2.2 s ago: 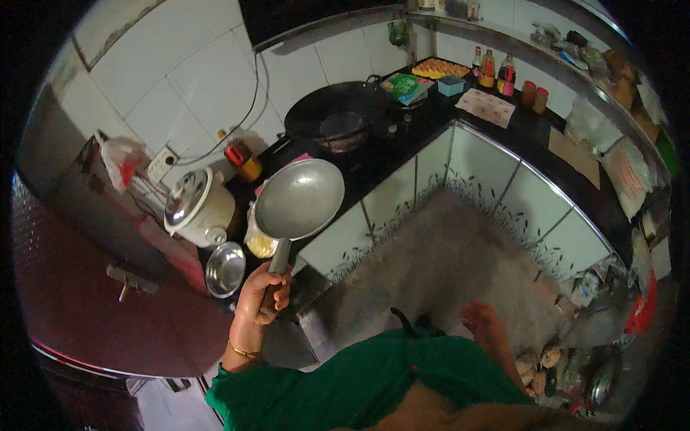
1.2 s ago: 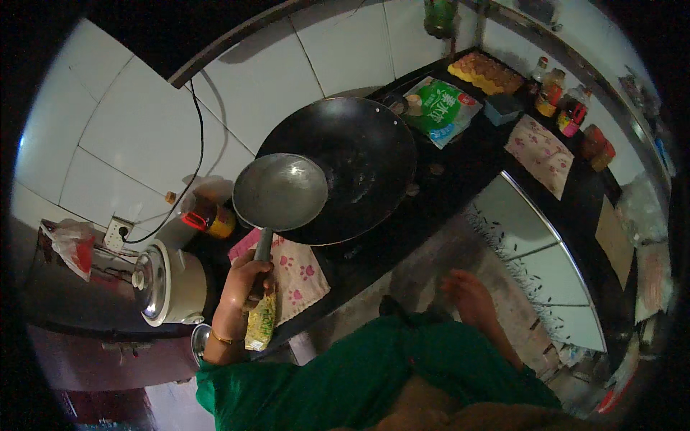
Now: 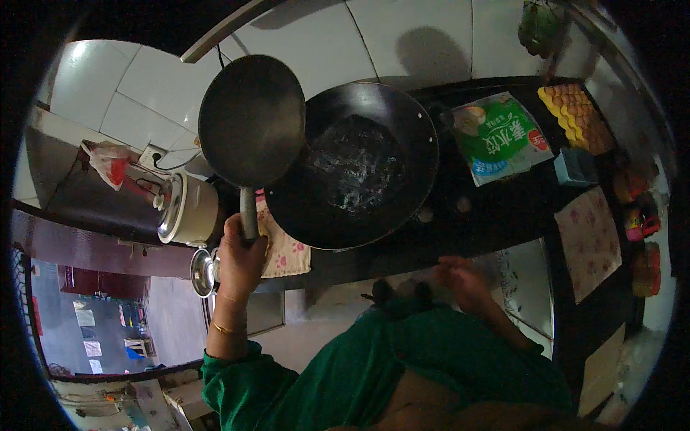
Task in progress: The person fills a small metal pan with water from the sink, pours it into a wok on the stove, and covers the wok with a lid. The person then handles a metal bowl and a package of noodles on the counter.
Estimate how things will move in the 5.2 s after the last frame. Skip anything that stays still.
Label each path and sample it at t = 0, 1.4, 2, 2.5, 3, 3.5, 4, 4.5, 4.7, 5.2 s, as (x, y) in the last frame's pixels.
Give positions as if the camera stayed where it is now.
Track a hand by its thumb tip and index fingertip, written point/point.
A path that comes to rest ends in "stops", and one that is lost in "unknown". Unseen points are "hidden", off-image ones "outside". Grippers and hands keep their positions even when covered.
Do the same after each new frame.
small metal pan: (252, 123) outside outside outside outside outside stops
left hand: (261, 238)/(248, 221) outside outside outside outside outside stops
right hand: (451, 269)/(441, 259) (244, 398)/(241, 396) (200, 401)/(200, 401) (181, 422)/(181, 424) (172, 428)/(173, 428) (169, 429)/(167, 428) stops

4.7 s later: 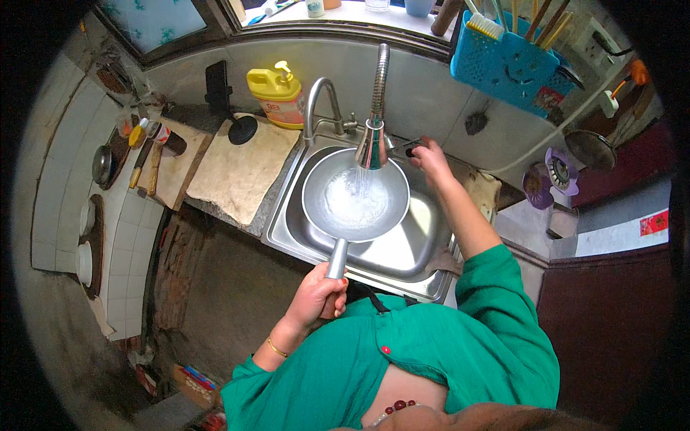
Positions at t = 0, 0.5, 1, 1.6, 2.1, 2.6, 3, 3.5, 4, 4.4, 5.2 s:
small metal pan: (356, 197) (355, 199) (353, 201) (352, 200) (353, 198) (352, 190) (403, 185) (533, 330) outside outside hidden
faucet lever handle: (409, 144) (405, 144) (404, 145) (405, 144) (406, 143) (410, 133) (419, 124) (419, 124) hidden hidden hidden
left hand: (342, 281)/(345, 273) (339, 279)/(342, 273) (337, 279)/(340, 275) (335, 278)/(336, 274) (332, 274)/(335, 268) (325, 265)/(331, 257) (356, 256)/(355, 250) (468, 367)/(468, 358) outside outside unknown
right hand: (414, 150)/(422, 138) (415, 142)/(419, 136) (414, 140)/(417, 135) (415, 139)/(416, 139) (416, 138)/(416, 138) (414, 125)/(413, 124) (465, 217)/(465, 209) (487, 384)/(486, 374) outside outside outside

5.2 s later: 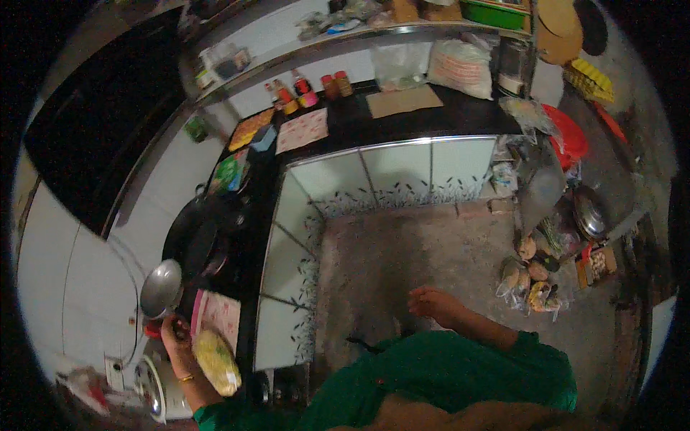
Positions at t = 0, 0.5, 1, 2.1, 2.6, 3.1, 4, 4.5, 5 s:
small metal pan: (162, 289) (166, 253) hidden hidden hidden hidden (324, 181) (308, 307) (355, 393)
domed steel lid with black knob: (589, 213) (589, 213) (589, 213) (589, 213) (589, 213) (590, 219) (591, 241) (609, 210) (529, 133)
left hand: (170, 315)/(172, 319) (187, 260)/(191, 261) (232, 231)/(234, 234) (377, 153)/(374, 156) (414, 136)/(410, 139) (416, 131)/(410, 135) (362, 200)/(350, 207) (340, 321)/(333, 328) (379, 382)/(375, 389)
right hand: (422, 297)/(413, 294) (426, 254)/(420, 252) (425, 238)/(419, 235) (570, 213)/(569, 211) (591, 210)/(590, 212) (595, 213)/(600, 215) (598, 234)/(602, 241) (616, 202)/(622, 203) (541, 117)/(539, 112)

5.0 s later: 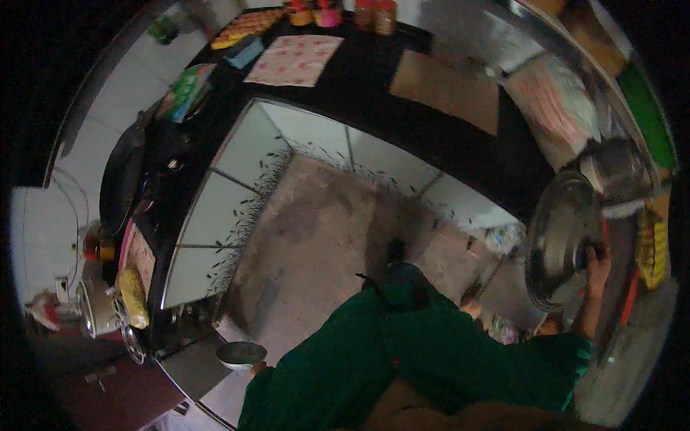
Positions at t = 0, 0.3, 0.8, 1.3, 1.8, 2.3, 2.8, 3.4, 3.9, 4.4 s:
small metal pan: (241, 354) (254, 373) (295, 407) (292, 391) (266, 397) (269, 399) (267, 391) (279, 386) (263, 383) (268, 381)
domed steel lid with black knob: (565, 241) (462, 144) (240, 114) (126, 177) (133, 196) stops
round stove knob: (172, 164) (172, 164) (172, 164) (172, 164) (172, 164) (172, 164) (172, 164) (188, 180) (189, 180) (184, 175)
left hand: (264, 355)/(260, 356) (287, 374)/(277, 373) (320, 393)/(317, 397) (302, 377)/(307, 378) (279, 384)/(283, 382) (289, 392)/(293, 394) (289, 384)/(293, 389) (301, 379)/(307, 384) (285, 379)/(290, 382) (287, 373)/(290, 375)
right hand: (592, 249)/(595, 241) (498, 131)/(499, 114) (241, 84)/(228, 74) (110, 163)/(106, 159) (120, 188)/(118, 185) (118, 191)/(113, 187) (170, 166)/(172, 167) (192, 178)/(184, 177) (192, 178)/(183, 178) (136, 177)/(127, 179)

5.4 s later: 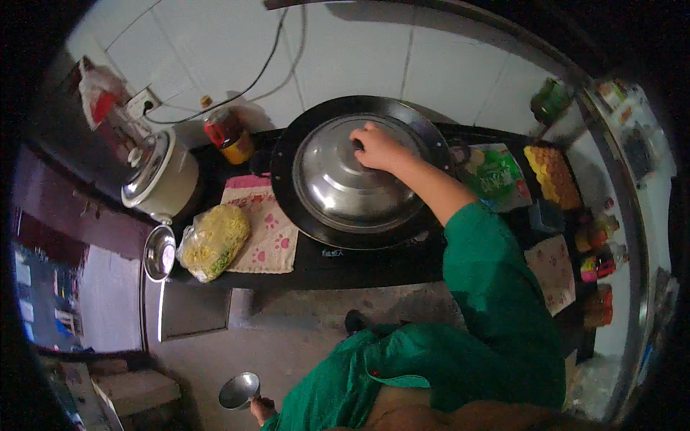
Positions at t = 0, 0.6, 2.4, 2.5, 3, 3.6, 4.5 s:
small metal pan: (239, 391) (217, 225) (571, 269) stops
steel bowl: (160, 253) (160, 253) (160, 253) (160, 253) (160, 253) (160, 253) (164, 267)
left hand: (253, 395)/(255, 399) (237, 305)/(220, 295) (302, 372)/(299, 361) (294, 374)/(291, 363) (254, 398)/(252, 389) (199, 354)/(195, 347) (151, 282)/(151, 278)
right hand: (357, 151)/(353, 137) (415, 299)/(408, 281) (499, 281)/(503, 268) (485, 283)/(488, 269) (307, 330)/(297, 321) (248, 293)/(240, 286) (203, 290)/(199, 279)

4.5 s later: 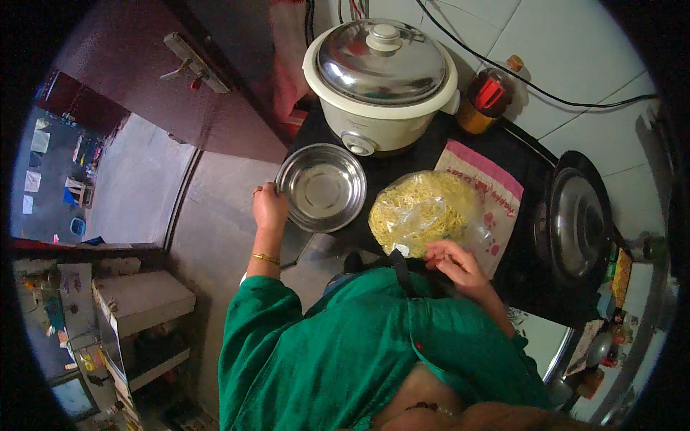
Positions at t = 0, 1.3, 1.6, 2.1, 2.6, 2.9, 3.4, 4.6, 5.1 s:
steel bowl: (321, 187) (326, 189) (326, 189) (327, 189) (326, 191) (295, 188) (170, 210) (307, 169) (305, 174)
clear bag of yellow noodles: (425, 213) (425, 213) (425, 213) (425, 213) (425, 213) (425, 213) (425, 213) (427, 205) (436, 204)
left hand: (277, 195)/(276, 190) (289, 195)/(280, 192) (289, 196)/(280, 192) (288, 197)/(281, 193) (294, 200)/(287, 194) (264, 206)/(263, 201) (191, 218)/(194, 209) (279, 190)/(274, 187) (280, 212)/(269, 208)
right hand: (437, 264)/(428, 246) (372, 191)/(371, 183) (373, 191)/(373, 182) (365, 195)/(370, 181) (363, 198)/(369, 183) (383, 201)/(381, 183) (469, 224)/(462, 204) (479, 225)/(495, 204) (501, 181)/(500, 157)

